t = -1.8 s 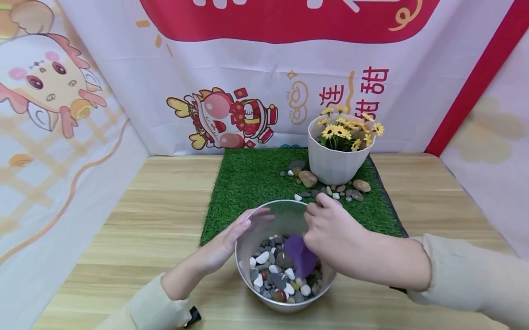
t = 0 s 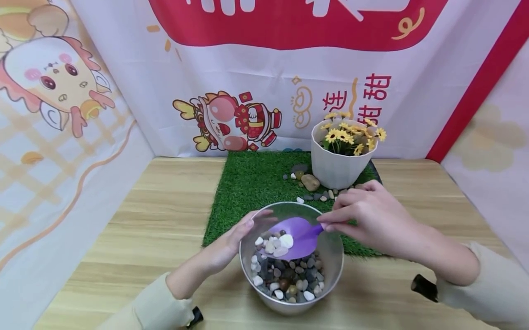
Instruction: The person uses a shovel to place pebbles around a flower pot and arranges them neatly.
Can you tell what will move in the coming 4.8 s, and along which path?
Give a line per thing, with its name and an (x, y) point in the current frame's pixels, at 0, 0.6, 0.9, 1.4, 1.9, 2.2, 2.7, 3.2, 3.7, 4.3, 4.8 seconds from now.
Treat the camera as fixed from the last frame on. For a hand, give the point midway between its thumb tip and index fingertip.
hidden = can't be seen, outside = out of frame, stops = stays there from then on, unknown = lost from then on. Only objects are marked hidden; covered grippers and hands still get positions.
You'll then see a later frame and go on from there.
purple plastic shovel: (299, 237) (308, 222) (319, 203) (355, 191) (361, 206) (360, 208) (368, 203) (377, 205) (379, 206) (379, 197) (384, 192)
scoopful of small pale pebbles: (275, 244) (287, 224) (297, 202) (335, 187) (344, 205) stops
right hand: (318, 226) (333, 215) (344, 200) (375, 191) (376, 206) (372, 207) (381, 202) (393, 203) (394, 204) (398, 195) (402, 190)

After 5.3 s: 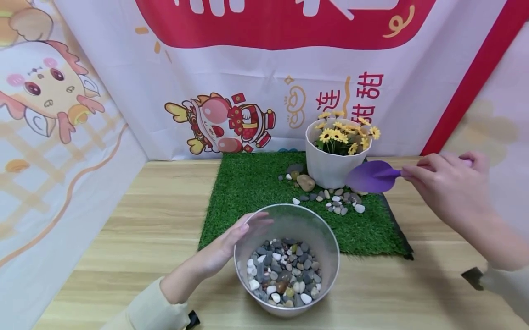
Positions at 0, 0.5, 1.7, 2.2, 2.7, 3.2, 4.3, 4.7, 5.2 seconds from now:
purple plastic shovel: (374, 177) (329, 188) (284, 250) (278, 245) (278, 259) (280, 262) (288, 254) (294, 244) (300, 222)
scoopful of gray, white and reddish pebbles: hidden hidden hidden hidden hidden (259, 269) (260, 258) (266, 247) (275, 220)
right hand: (399, 171) (360, 176) (304, 235) (296, 228) (298, 241) (297, 252) (311, 243) (317, 234) (324, 215)

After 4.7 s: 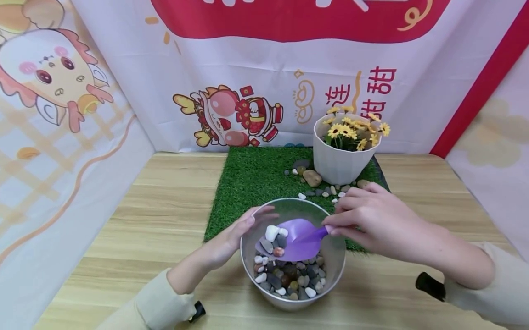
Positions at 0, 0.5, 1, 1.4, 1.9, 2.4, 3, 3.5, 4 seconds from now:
purple plastic shovel: (301, 239) (307, 218) (318, 184) (331, 184) (343, 198) (345, 201) (348, 199) (351, 196) (362, 190)
scoopful of gray, white and reddish pebbles: (273, 241) (282, 215) (297, 179) (312, 177) (327, 192) stops
right hand: (324, 230) (332, 211) (341, 185) (349, 185) (355, 197) (357, 202) (362, 200) (367, 198) (378, 191)

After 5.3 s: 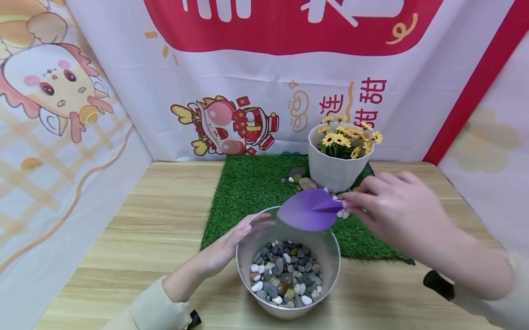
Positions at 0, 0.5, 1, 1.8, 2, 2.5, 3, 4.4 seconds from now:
purple plastic shovel: (312, 210) (292, 230) (287, 237) (283, 253) (282, 258) (282, 265) (285, 261) (309, 213)
scoopful of beige and gray pebbles: hidden hidden hidden hidden hidden (261, 274) (262, 271) (286, 215)
right hand: (338, 203) (309, 212) (305, 230) (306, 242) (304, 247) (294, 252) (302, 248) (333, 211)

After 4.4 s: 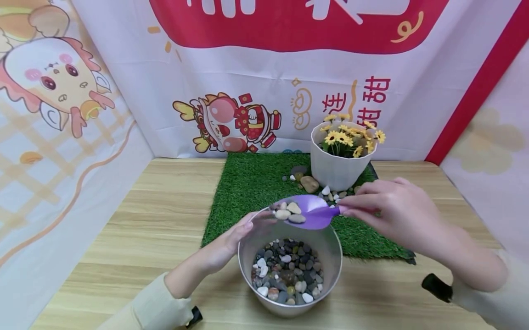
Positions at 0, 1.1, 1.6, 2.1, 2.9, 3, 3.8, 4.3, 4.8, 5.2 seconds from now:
purple plastic shovel: (311, 212) (323, 191) (314, 196) (314, 199) (319, 198) (320, 193) (319, 196) (293, 228) (283, 226) (297, 234)
scoopful of beige and gray pebbles: (288, 213) (307, 187) (301, 193) stops
right hand: (335, 209) (337, 195) (324, 199) (322, 202) (334, 200) (338, 196) (351, 188) (318, 208) (301, 215) (316, 227)

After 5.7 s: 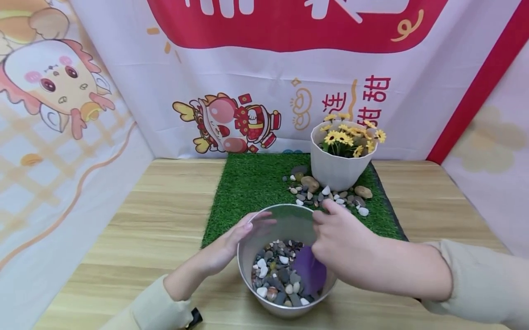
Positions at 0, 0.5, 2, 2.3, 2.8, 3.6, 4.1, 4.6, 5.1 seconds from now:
purple plastic shovel: (310, 269) (304, 275) (299, 235) (295, 247) (290, 259) (284, 262) (288, 263) (292, 251) (300, 234)
scoopful of gray and white pebbles: hidden hidden hidden hidden hidden (266, 271) (267, 273) (270, 259) (278, 238)
right hand: (327, 250) (314, 255) (317, 226) (311, 236) (304, 243) (295, 243) (306, 244) (316, 234) (325, 223)

